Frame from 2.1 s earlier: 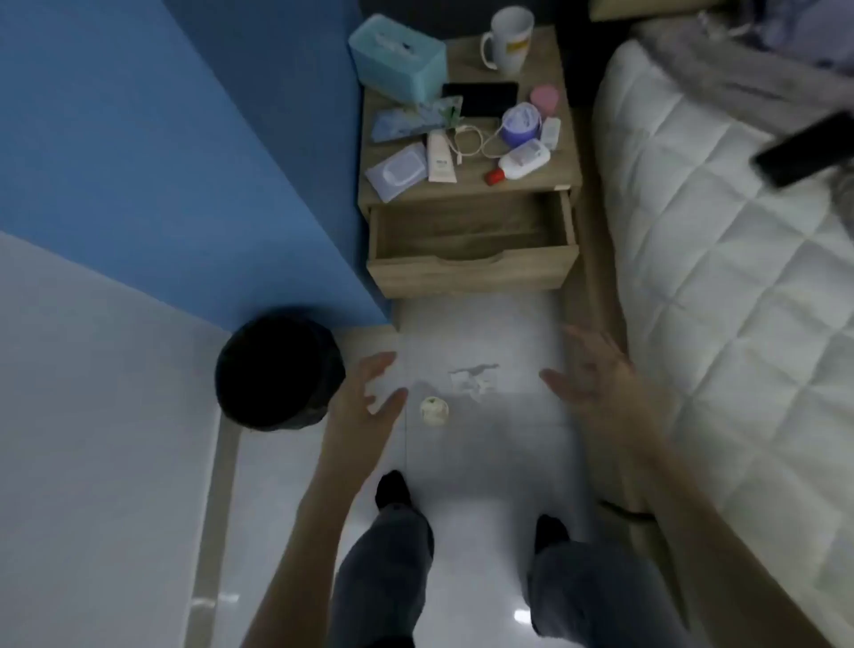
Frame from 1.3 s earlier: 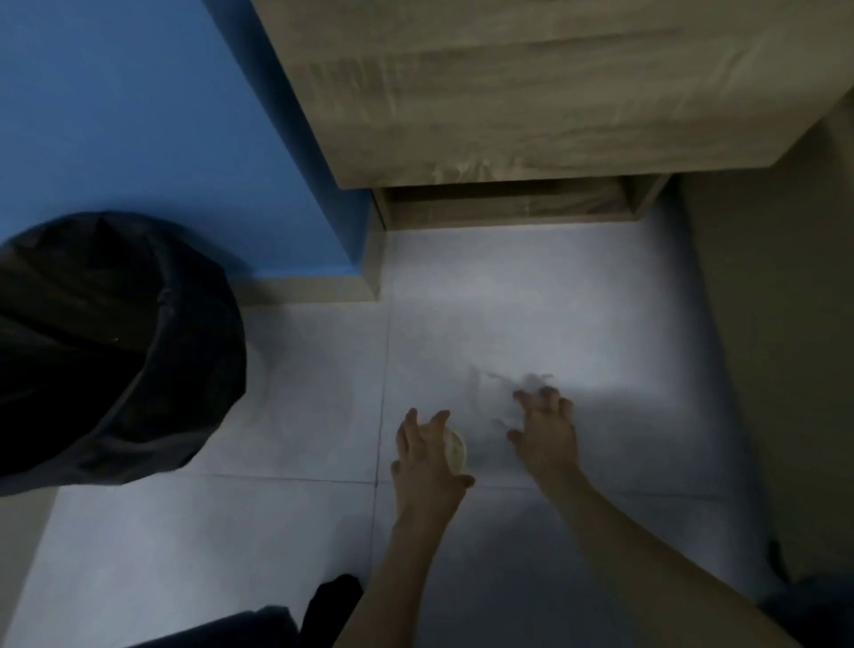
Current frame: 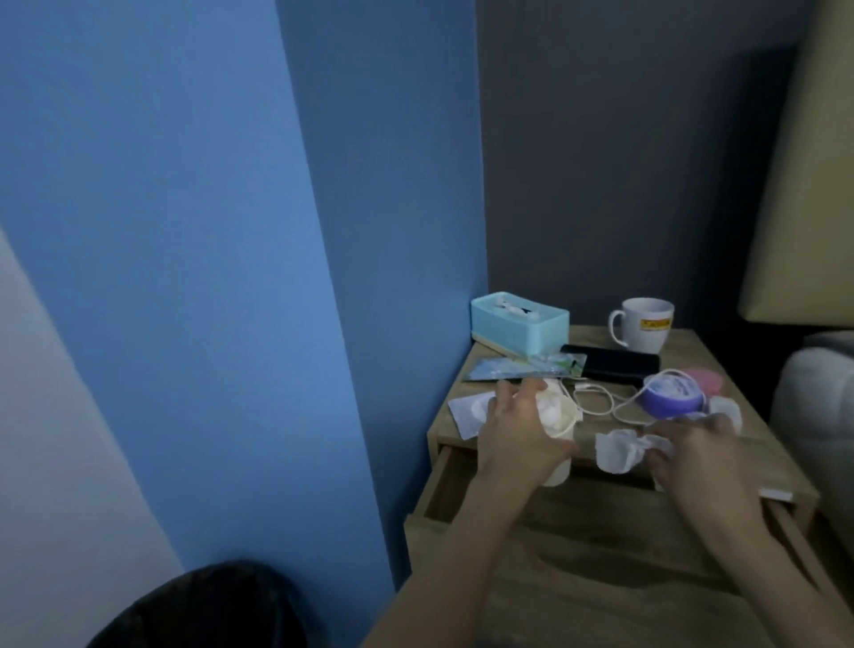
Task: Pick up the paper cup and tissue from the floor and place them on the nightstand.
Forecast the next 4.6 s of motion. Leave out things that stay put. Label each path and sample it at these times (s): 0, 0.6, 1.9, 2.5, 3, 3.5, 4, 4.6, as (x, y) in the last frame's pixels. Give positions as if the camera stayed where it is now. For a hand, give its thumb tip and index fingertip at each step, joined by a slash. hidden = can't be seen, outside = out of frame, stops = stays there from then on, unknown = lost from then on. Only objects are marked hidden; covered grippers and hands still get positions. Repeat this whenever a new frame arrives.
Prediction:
paper cup: (556, 417) (553, 375) (536, 378) (543, 385) (543, 396) (528, 386) (515, 391) (515, 391)
crumpled white tissue: (627, 449) (589, 410) (595, 416) (586, 406) stops
left hand: (578, 441)/(549, 382) (566, 400)/(542, 352) (548, 396)/(524, 354) (558, 389)/(527, 359) (559, 395)/(524, 368) (550, 389)/(514, 354) (537, 437)/(503, 371) (501, 450)/(512, 408)
right hand: (654, 459)/(650, 439) (605, 429)/(597, 412) (589, 438)/(593, 409) (581, 427)/(593, 396) (580, 428)/(592, 397) (581, 424)/(596, 391) (605, 445)/(617, 382) (608, 469)/(606, 410)

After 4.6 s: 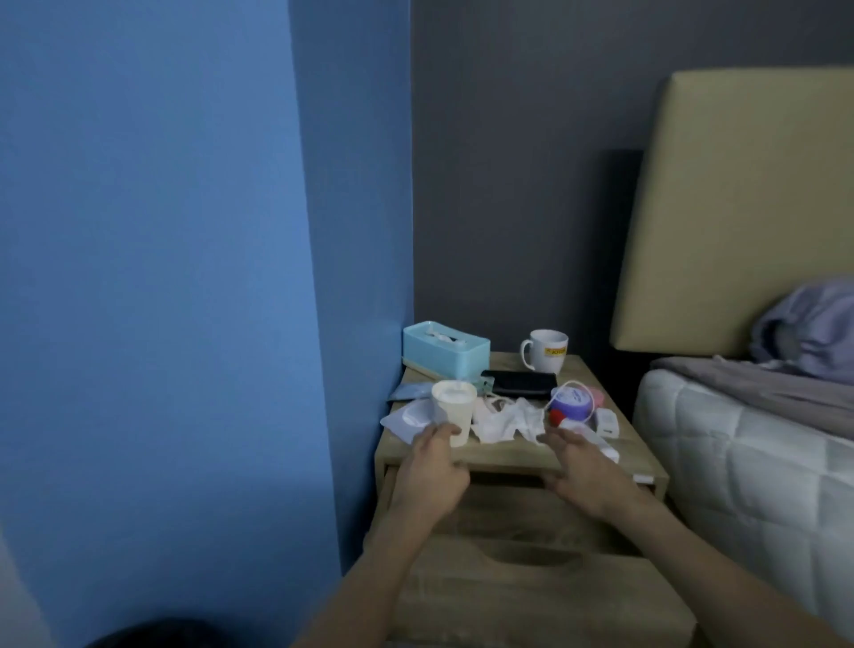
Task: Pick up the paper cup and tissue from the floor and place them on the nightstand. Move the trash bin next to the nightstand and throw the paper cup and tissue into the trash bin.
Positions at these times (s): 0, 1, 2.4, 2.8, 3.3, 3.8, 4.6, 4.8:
paper cup: (454, 410) (454, 410) (454, 410) (454, 410) (454, 410) (454, 410) (471, 397) (477, 461)
crumpled white tissue: (508, 421) (508, 421) (508, 421) (508, 421) (508, 421) (508, 421) (516, 399) (517, 428)
trash bin with black liner: (163, 636) (163, 636) outside outside outside outside stops
left hand: (456, 462)/(462, 425) (418, 20)/(372, 58) outside outside outside (483, 394)/(457, 383) (486, 407)/(470, 413) (497, 478)/(479, 488)
right hand: (538, 470)/(533, 422) (441, 18)/(403, 25) outside outside outside (543, 412)/(517, 390) (526, 406)/(528, 408) (516, 447)/(521, 451)

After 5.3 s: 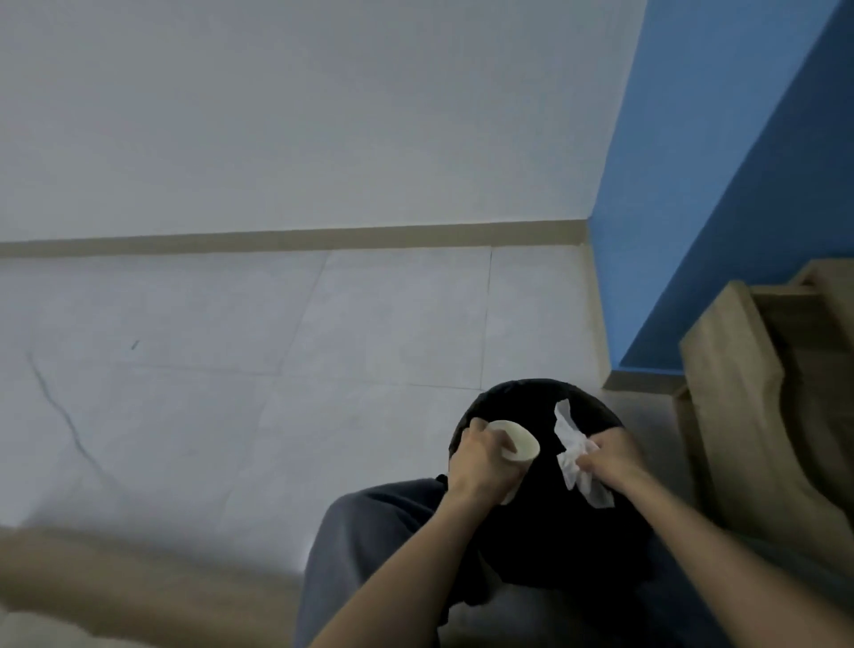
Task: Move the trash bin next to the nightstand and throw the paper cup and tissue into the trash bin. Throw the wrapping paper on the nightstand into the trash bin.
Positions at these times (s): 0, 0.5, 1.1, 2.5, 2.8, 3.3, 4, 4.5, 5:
paper cup: (511, 449) (524, 465) hidden hidden hidden (549, 490) hidden hidden hidden
crumpled white tissue: (578, 454) (562, 472) (591, 511) (591, 511) (591, 511) (591, 511) hidden hidden hidden
trash bin with black liner: (544, 478) (544, 478) (544, 478) (544, 478) (544, 478) (544, 478) (545, 478) (534, 422) (534, 312)
flat scissors packaging: outside outside outside outside outside (592, 363) (529, 321) stops
left hand: (531, 461)/(510, 448) (536, 480)/(522, 454) (720, 367)/(711, 336) outside outside (599, 384)/(597, 373) (486, 473)/(470, 448) (473, 439)/(454, 413) (485, 338)/(469, 319)
right hand: (584, 465)/(593, 471) (568, 487)/(568, 492) outside outside outside (757, 381)/(731, 377) (605, 493)/(640, 468) (571, 433)/(611, 420) (583, 325)/(593, 314)

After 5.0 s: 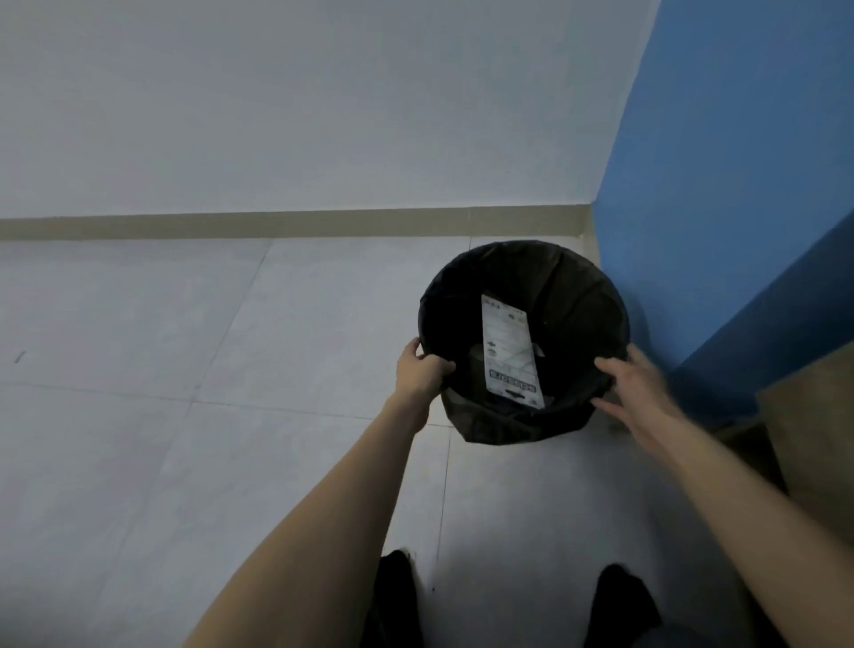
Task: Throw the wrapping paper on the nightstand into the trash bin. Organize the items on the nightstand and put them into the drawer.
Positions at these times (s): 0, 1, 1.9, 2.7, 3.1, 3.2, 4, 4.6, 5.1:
wooden nightstand drawer: (814, 441) (814, 441) outside outside outside stops
left hand: (449, 376)/(429, 344) outside outside outside unknown

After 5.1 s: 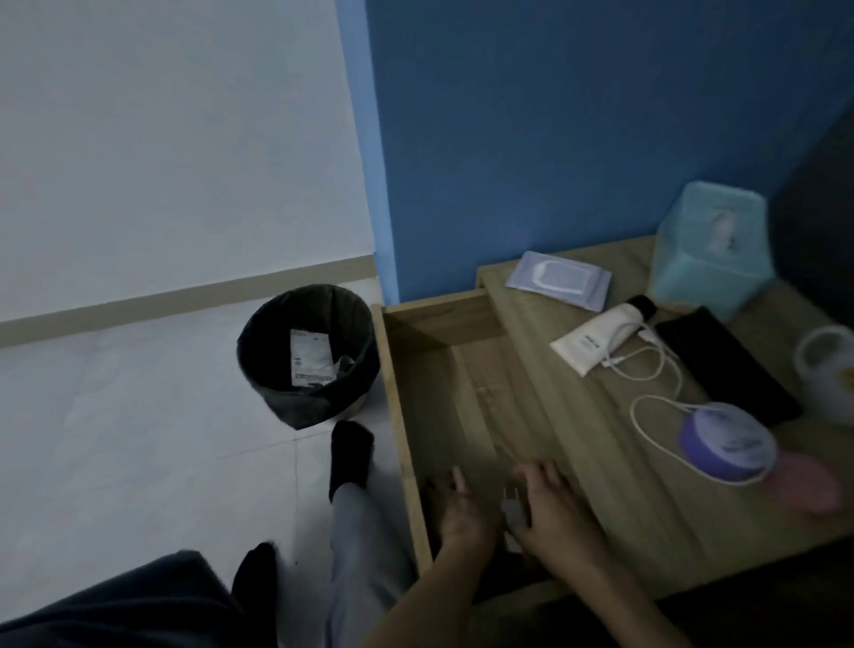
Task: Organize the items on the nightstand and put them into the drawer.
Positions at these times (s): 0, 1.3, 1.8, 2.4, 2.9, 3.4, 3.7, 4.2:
cream tube with black cap: (600, 335) (596, 339) (552, 359) (457, 307) (444, 374) (443, 423) (442, 415) hidden
round purple jar: (727, 442) (719, 440) (717, 422) (557, 285) (490, 409) (500, 440) (496, 441) (507, 451)
left hand: (500, 499)/(451, 459) (594, 379)/(561, 339) (557, 409)/(515, 370) (460, 336)/(444, 320) (459, 394)/(429, 377) (451, 416)/(446, 422) (463, 425)/(425, 413) (544, 301)/(545, 261)
right hand: (509, 508)/(514, 468) (663, 477)/(735, 455) (684, 435)/(748, 416) (526, 325)/(554, 248) (480, 424)/(484, 394) (490, 450)/(502, 426) (496, 428)/(504, 397) (698, 360)/(730, 346)

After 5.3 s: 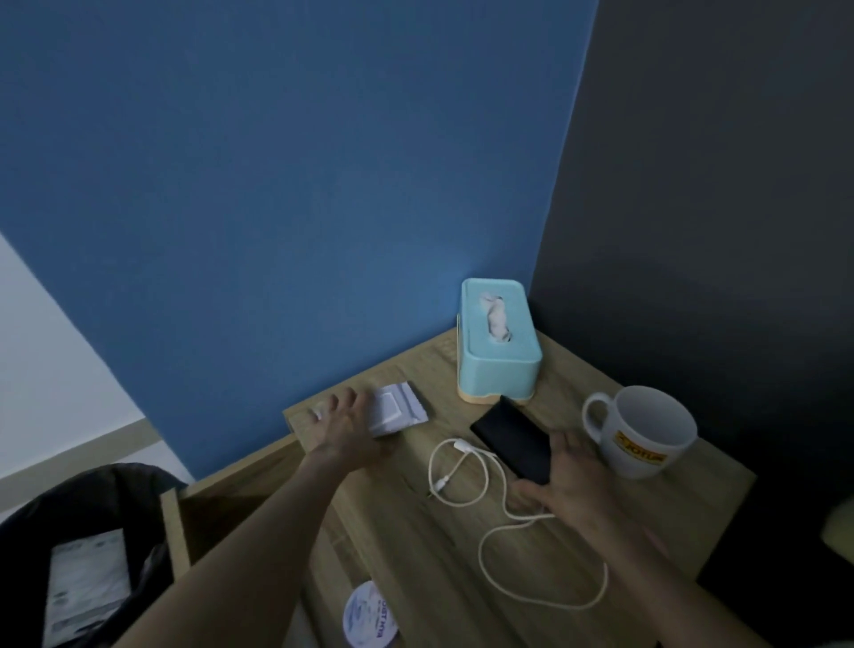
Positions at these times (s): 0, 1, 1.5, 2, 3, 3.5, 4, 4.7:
lavender wet wipes pack: (384, 409) (279, 514) (231, 604) (252, 580) (286, 613) stops
flat black power bank: (518, 441) (319, 470) (293, 554) (321, 552) (340, 573) stops
round pink jar: hidden hidden hidden hidden hidden (637, 559) (516, 530) outside
left hand: (391, 441)/(369, 395) (310, 535)/(265, 518) (275, 610)/(212, 588) (285, 591)/(243, 561) (464, 517)/(454, 454) (514, 564)/(495, 505) (276, 566)/(277, 528) outside/(223, 629)
right hand: (512, 477)/(545, 440) (291, 538)/(338, 474) (263, 610)/(305, 554) (321, 589)/(357, 522) (589, 553)/(596, 507) (617, 615)/(652, 550) (491, 582)/(513, 505) outside

